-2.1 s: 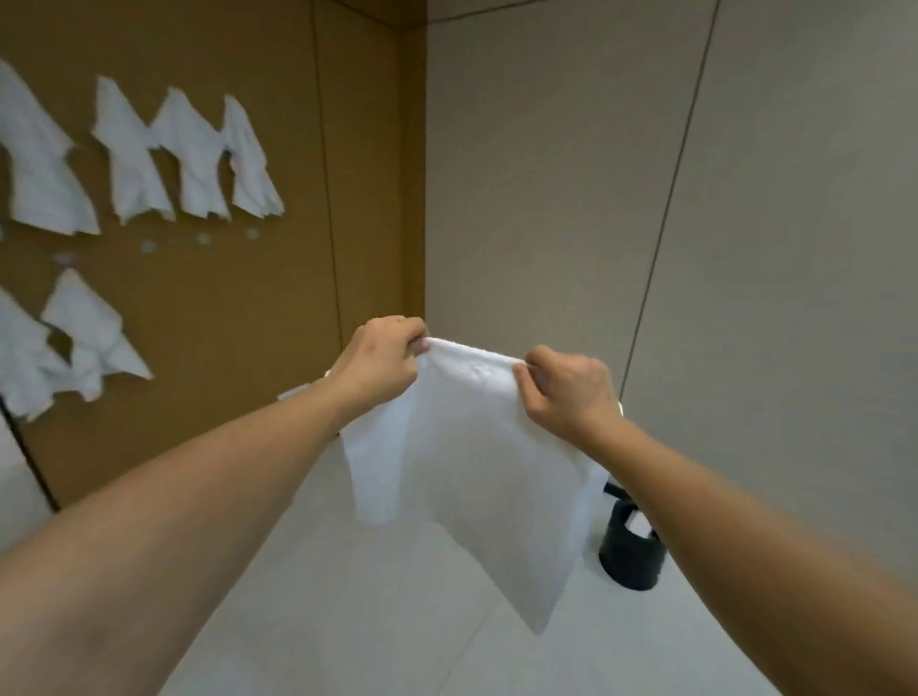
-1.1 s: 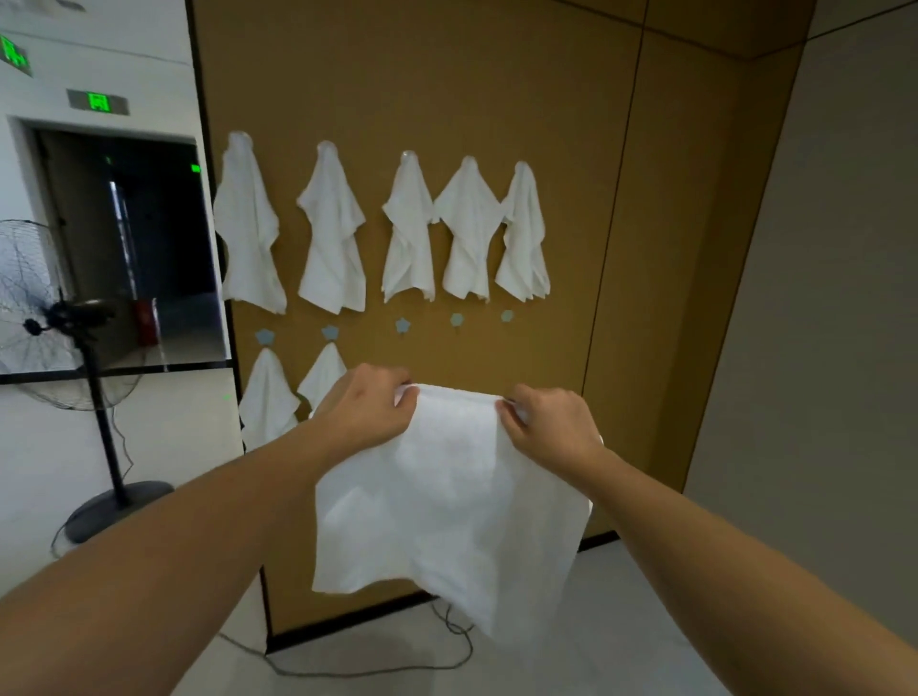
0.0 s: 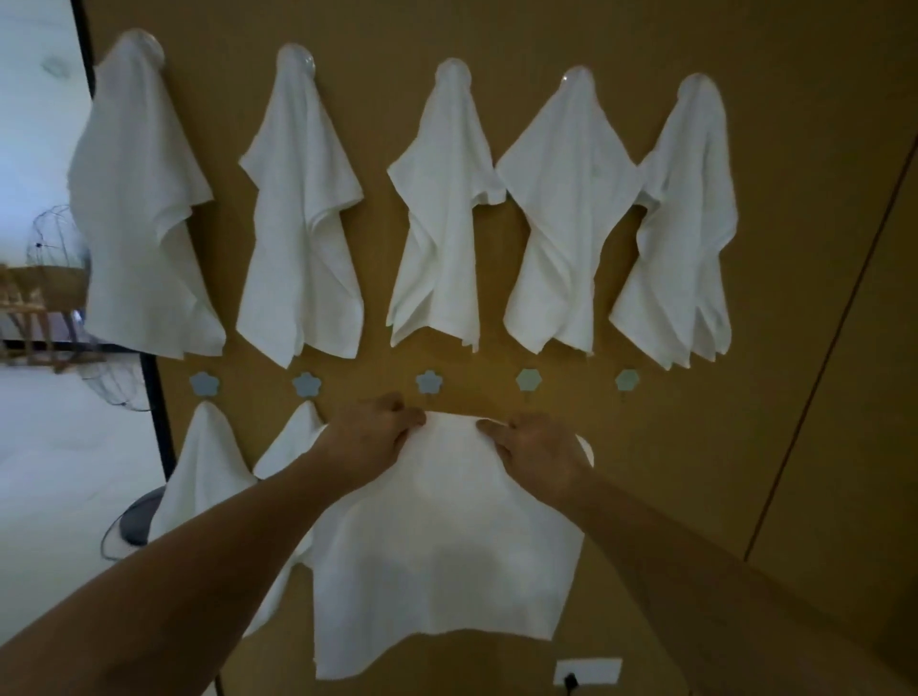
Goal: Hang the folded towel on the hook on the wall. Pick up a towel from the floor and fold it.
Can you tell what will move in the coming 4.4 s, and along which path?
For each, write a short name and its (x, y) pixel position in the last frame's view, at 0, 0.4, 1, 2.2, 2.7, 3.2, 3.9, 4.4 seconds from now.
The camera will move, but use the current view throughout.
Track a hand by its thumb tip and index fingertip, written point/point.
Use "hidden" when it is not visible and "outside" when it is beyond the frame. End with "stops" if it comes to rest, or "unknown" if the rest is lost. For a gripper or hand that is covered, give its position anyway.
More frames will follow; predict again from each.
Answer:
white towel: (445, 531) (426, 465) (416, 491) hidden hidden hidden hidden hidden
left hand: (409, 425)/(421, 415) (398, 393)/(408, 381) (423, 424)/(422, 424) outside unknown
right hand: (504, 451)/(488, 431) (465, 410)/(451, 394) (436, 424)/(431, 426) outside unknown

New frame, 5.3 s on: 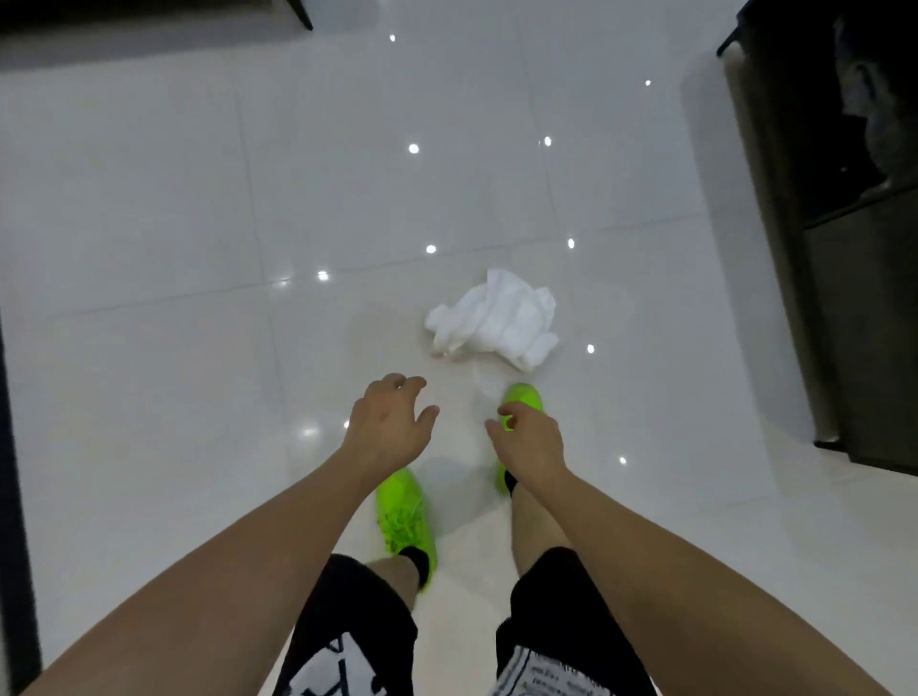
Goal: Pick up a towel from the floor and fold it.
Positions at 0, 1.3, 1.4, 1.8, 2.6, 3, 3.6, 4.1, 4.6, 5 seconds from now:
white towel: (498, 319) (501, 316) (499, 316) (499, 295) outside hidden outside outside hidden outside
left hand: (432, 404)/(419, 378) (442, 356)/(435, 346) (440, 360)/(432, 348) (468, 294)/(458, 273) unknown
right hand: (488, 422)/(497, 412) (467, 329)/(466, 335) (469, 332)/(468, 337) (512, 261)/(519, 262) unknown

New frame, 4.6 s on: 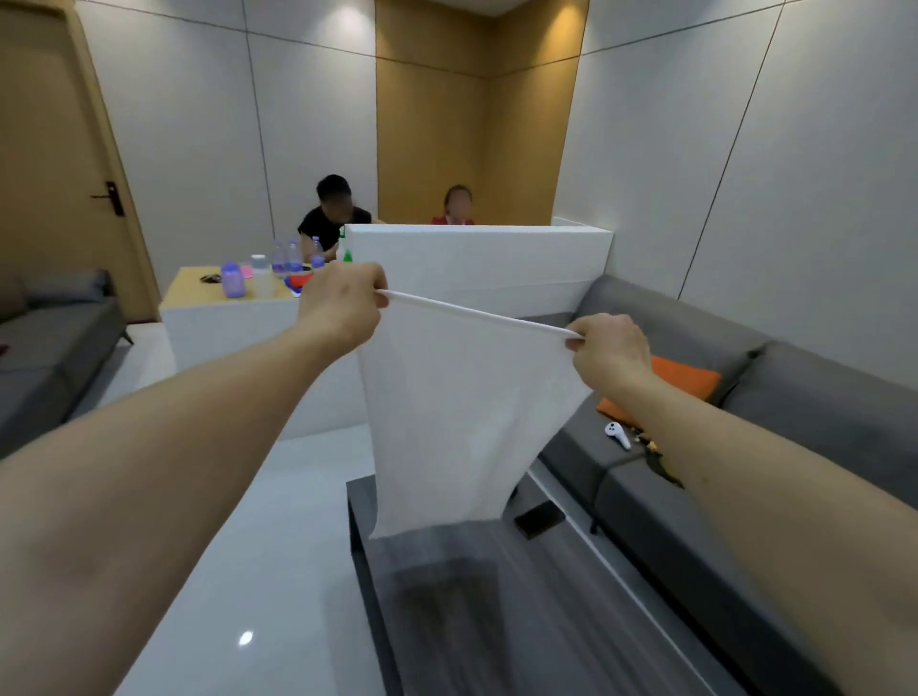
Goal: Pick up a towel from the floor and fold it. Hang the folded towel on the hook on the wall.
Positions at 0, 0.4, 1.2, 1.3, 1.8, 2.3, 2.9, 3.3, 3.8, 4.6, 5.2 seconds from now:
white towel: (456, 409) (551, 515) outside outside outside outside outside outside outside hidden hidden
left hand: (375, 296)/(381, 294) (483, 536)/(497, 537) outside outside outside outside outside outside outside unknown
right hand: (583, 343)/(566, 341) (665, 510)/(634, 506) outside outside (682, 671)/(678, 673) outside outside outside outside unknown

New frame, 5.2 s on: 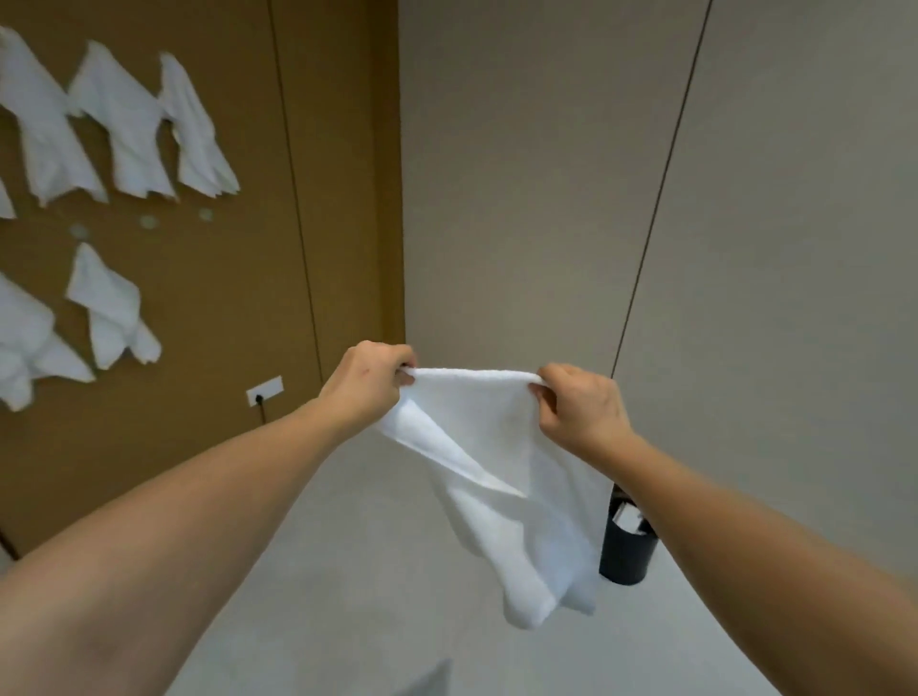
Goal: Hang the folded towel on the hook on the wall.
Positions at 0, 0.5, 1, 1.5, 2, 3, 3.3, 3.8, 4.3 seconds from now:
white towel: (505, 481) (309, 363) (268, 300) (257, 268) (217, 274) (170, 273) stops
left hand: (393, 373)/(409, 371) (256, 301)/(259, 300) (211, 263)/(213, 264) (199, 234)/(203, 233) (165, 243)/(176, 233) (151, 247)/(152, 249) (148, 250)/(152, 254) (149, 258)/(150, 260) (165, 249)/(167, 245)
right hand: (541, 390)/(549, 391) (341, 299)/(354, 305) (284, 263)/(293, 269) (266, 241)/(257, 235) (225, 238)/(202, 228) (169, 253)/(166, 254) (166, 252)/(162, 255) (168, 254)/(169, 260) (189, 258)/(195, 249)

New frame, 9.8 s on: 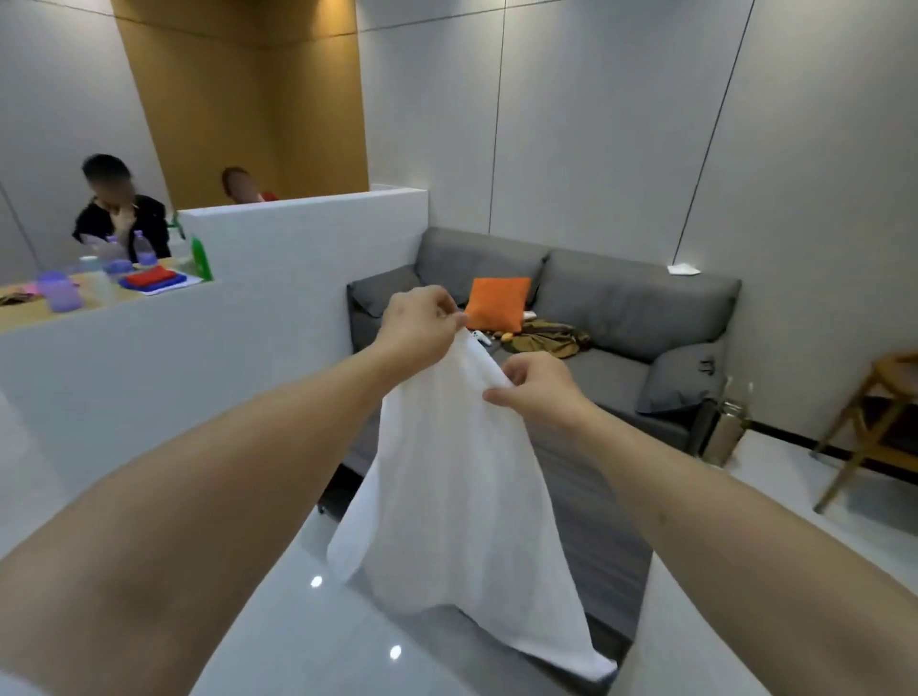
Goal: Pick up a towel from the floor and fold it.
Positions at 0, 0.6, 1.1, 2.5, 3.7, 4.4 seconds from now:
white towel: (459, 509) (508, 406) (495, 341) (452, 296) (597, 479) (543, 501)
left hand: (466, 311)/(455, 316) (520, 310)/(519, 302) (515, 266)/(509, 277) (404, 237)/(400, 240) (601, 498)/(595, 503) (484, 494)/(478, 500)
right hand: (481, 393)/(497, 389) (513, 279)/(511, 278) (524, 266)/(526, 276) (500, 222)/(493, 221) (657, 431)/(657, 432) (527, 435)/(523, 435)

